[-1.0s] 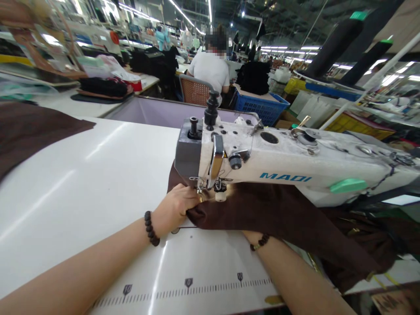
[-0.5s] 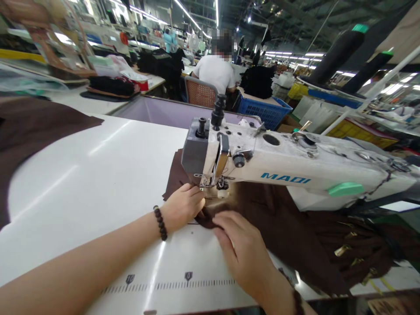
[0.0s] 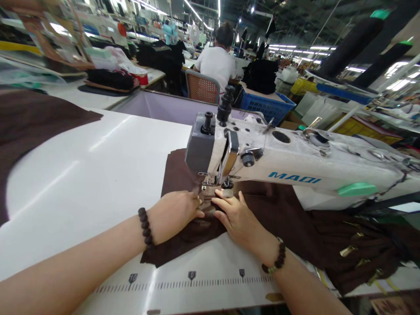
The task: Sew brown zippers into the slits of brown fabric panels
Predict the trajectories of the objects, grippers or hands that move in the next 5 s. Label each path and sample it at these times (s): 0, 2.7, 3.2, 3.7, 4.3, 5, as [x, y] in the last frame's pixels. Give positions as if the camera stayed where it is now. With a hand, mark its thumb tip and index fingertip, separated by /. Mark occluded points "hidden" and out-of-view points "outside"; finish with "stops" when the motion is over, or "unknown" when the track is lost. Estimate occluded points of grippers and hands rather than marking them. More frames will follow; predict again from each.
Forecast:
brown fabric panel with zipper: [253, 208] [242, 207] [243, 207] [249, 198] [246, 205] [250, 206]
left hand: [202, 214]/[197, 209] [208, 217]/[202, 192] stops

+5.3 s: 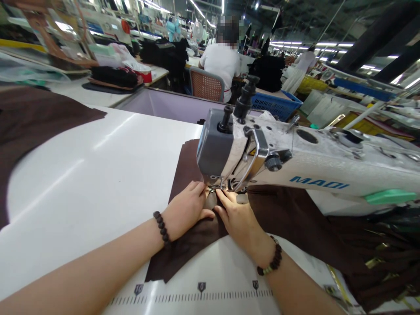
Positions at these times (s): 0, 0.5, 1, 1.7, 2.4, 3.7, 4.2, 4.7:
brown fabric panel with zipper: [261, 210] [261, 210] [246, 264] [222, 268] [214, 262] [251, 312] [246, 278] [218, 300]
right hand: [218, 206]/[215, 192] [216, 205]/[216, 192] [228, 229]/[223, 220] [214, 223]/[216, 202] [212, 221]/[215, 201] outside/[238, 293] outside/[245, 273] outside

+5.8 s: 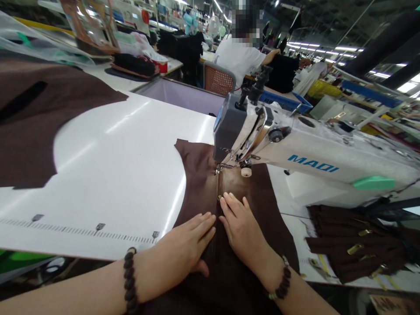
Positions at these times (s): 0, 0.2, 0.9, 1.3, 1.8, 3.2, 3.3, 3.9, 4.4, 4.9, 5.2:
brown fabric panel with zipper: [220, 236] [219, 233] [219, 219] [216, 211] [219, 212] [220, 198] [219, 198] [219, 195] [220, 187] [221, 178] [221, 177]
left hand: [211, 274]/[214, 229] [210, 269]/[213, 226] [207, 234]/[214, 202] [208, 215]/[217, 189] [209, 227]/[215, 195] [211, 213]/[217, 195] [211, 217]/[218, 196] [212, 213]/[217, 197] [212, 203]/[218, 189] [215, 190]/[218, 180] [216, 188]/[217, 180]
right hand: [224, 215]/[219, 200] [223, 213]/[219, 197] [220, 190]/[221, 176] [222, 177]/[218, 171] [224, 198]/[221, 182] [225, 189]/[222, 175] [225, 193]/[221, 178] [225, 190]/[221, 176] [224, 183]/[222, 174] [227, 175]/[220, 179] [226, 174]/[220, 180]

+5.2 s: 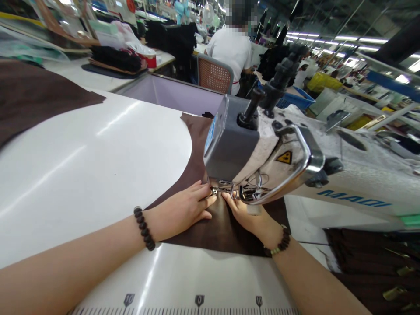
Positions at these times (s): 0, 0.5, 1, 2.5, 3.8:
brown fabric panel with zipper: [220, 199] [220, 199] [221, 199] [242, 240] [238, 238]
left hand: [214, 217]/[215, 204] [213, 216]/[214, 205] [211, 213]/[214, 202] [214, 233]/[213, 195] [215, 224]/[210, 194]
right hand: [227, 195]/[219, 202] [229, 196]/[221, 202] [232, 196]/[229, 203] [224, 213]/[220, 194] [222, 207]/[219, 193]

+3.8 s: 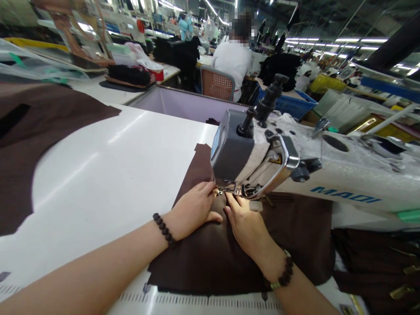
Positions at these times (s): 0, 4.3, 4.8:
beige fabric piece: hidden [256, 270] [252, 245]
right hand: [228, 207]/[224, 194] [278, 291]/[276, 272] outside/[247, 300]

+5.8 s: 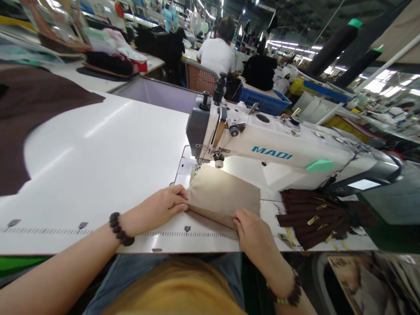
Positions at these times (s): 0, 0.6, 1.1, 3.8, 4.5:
beige fabric piece: [222, 197] [221, 198] [219, 219] [211, 208] [215, 209]
brown zipper: hidden hidden hidden [235, 186] [195, 206]
left hand: [187, 203]/[185, 215] [185, 197]/[180, 200] [195, 190]/[202, 187] [186, 239]/[200, 228] [190, 236]/[186, 242]
right hand: [238, 219]/[235, 225] [233, 222]/[224, 213] [203, 215]/[200, 199] [244, 209]/[231, 196] [199, 187]/[195, 175]

